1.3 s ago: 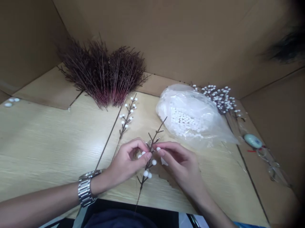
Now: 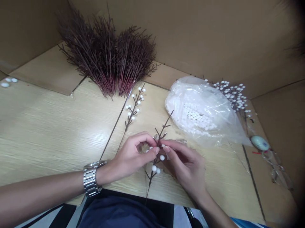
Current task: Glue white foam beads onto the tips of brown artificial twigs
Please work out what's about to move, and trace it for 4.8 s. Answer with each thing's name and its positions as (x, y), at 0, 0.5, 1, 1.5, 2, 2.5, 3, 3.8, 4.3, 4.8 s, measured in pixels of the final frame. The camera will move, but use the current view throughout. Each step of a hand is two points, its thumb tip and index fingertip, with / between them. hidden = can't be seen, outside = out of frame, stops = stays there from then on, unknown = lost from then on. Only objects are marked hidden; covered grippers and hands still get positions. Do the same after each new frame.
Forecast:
brown artificial twig: (156, 155) (157, 154) (158, 154) (158, 159) (157, 160) (160, 166) (180, 194) (158, 174) (149, 160) (150, 156)
white foam bead: (163, 146) (163, 146) (163, 146) (164, 146) (164, 147) (168, 154) (175, 183) (156, 161) (149, 149) (148, 148)
white foam bead: hidden hidden hidden hidden (198, 122) (210, 127) hidden hidden (182, 141) (169, 147)
left hand: (160, 149)/(158, 150) (160, 147)/(158, 150) (161, 147)/(160, 149) (162, 149)/(158, 151) (163, 149)/(158, 153) (165, 154)/(158, 156) (154, 151)/(158, 140) (163, 158)/(155, 160) (160, 150)/(152, 152) (161, 151)/(153, 151)
right hand: (165, 148)/(160, 143) (164, 148)/(160, 142) (165, 147)/(159, 142) (202, 126)/(199, 127) (199, 122)/(194, 122) (180, 117)/(179, 124) (197, 130)/(188, 134) (182, 128)/(174, 129) (181, 144)/(178, 136) (170, 148)/(163, 142)

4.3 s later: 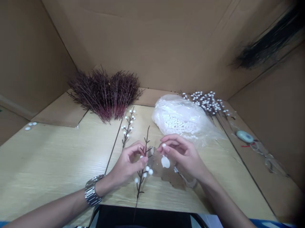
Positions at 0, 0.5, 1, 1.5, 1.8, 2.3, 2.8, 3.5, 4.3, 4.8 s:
white foam bead: (164, 146) (156, 152) (154, 154) (155, 153) (156, 152) (155, 151) (154, 152) (153, 153) (152, 152) (155, 156)
right hand: (163, 147)/(161, 142) (156, 153)/(151, 149) (155, 154)/(150, 150) (157, 156)/(151, 150) (158, 155)/(151, 148) (158, 154)/(151, 148) (158, 157)/(151, 149) (158, 157)/(150, 150) (157, 156)/(149, 149) (163, 138)/(157, 133)

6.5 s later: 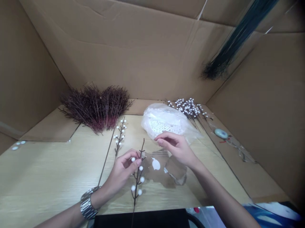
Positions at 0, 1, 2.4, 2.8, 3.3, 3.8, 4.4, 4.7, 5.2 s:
white foam bead: hidden (166, 134) (146, 154) (144, 154) (146, 155) (146, 155) hidden hidden hidden
white foam bead: hidden hidden hidden hidden hidden (169, 135) (145, 155) stops
right hand: (158, 139)/(156, 141) (165, 135)/(164, 135) (146, 153)/(142, 151) (145, 154)/(141, 151) (173, 135)/(171, 136) (170, 137)/(170, 137) (145, 155)/(144, 153) (144, 156)/(143, 154) (144, 158)/(143, 156)

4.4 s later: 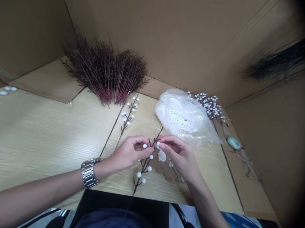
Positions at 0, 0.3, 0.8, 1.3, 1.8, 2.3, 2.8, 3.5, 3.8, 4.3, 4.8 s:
left hand: (155, 149)/(152, 152) (155, 150)/(152, 152) (155, 151)/(152, 153) (155, 151)/(152, 153) (154, 150)/(152, 152) (155, 150)/(151, 152) (154, 150)/(150, 151) (154, 149)/(150, 150) (155, 149)/(150, 150) (156, 151)/(152, 152) (153, 144)/(154, 145)
right hand: (158, 145)/(158, 143) (157, 145)/(156, 143) (156, 147)/(154, 145) (155, 148)/(153, 146) (156, 148)/(153, 145) (171, 140)/(167, 136) (186, 134)/(183, 133) (192, 135)/(187, 135) (183, 133)/(177, 132) (161, 132)/(162, 135) (158, 133)/(157, 136)

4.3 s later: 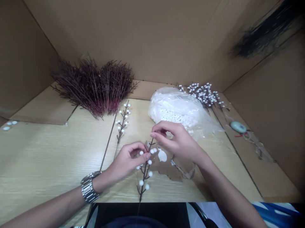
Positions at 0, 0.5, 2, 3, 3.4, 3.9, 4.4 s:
white foam bead: (152, 151) (149, 152) (147, 153) stops
white foam bead: (155, 150) (152, 150) (149, 151) stops
left hand: (151, 153)/(148, 155) (147, 147)/(148, 148) (146, 149)/(146, 149) (146, 148)/(146, 147) (146, 149)/(146, 148) stops
right hand: (151, 135)/(153, 137) (148, 136)/(149, 139) (152, 148)/(146, 142) (151, 147)/(146, 142) stops

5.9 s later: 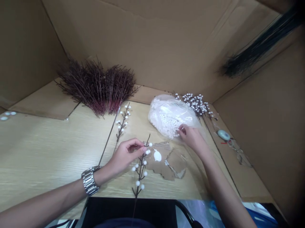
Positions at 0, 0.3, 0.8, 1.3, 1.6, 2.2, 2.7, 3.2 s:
white foam bead: (151, 144) (151, 145) (150, 144) (150, 144) (144, 143) (142, 141) stops
white foam bead: (178, 129) (178, 128) hidden hidden hidden hidden hidden (149, 142)
left hand: (147, 148)/(146, 150) (147, 148)/(147, 150) (147, 148)/(147, 149) (142, 141)/(145, 147) (142, 144)/(142, 145) (146, 147)/(142, 151) stops
right hand: (181, 131)/(179, 131) (178, 132)/(177, 129) (148, 136)/(148, 138) (150, 137)/(149, 138) (150, 136)/(149, 136) (147, 136)/(144, 137) (151, 133)/(150, 132) (150, 143)/(147, 141)

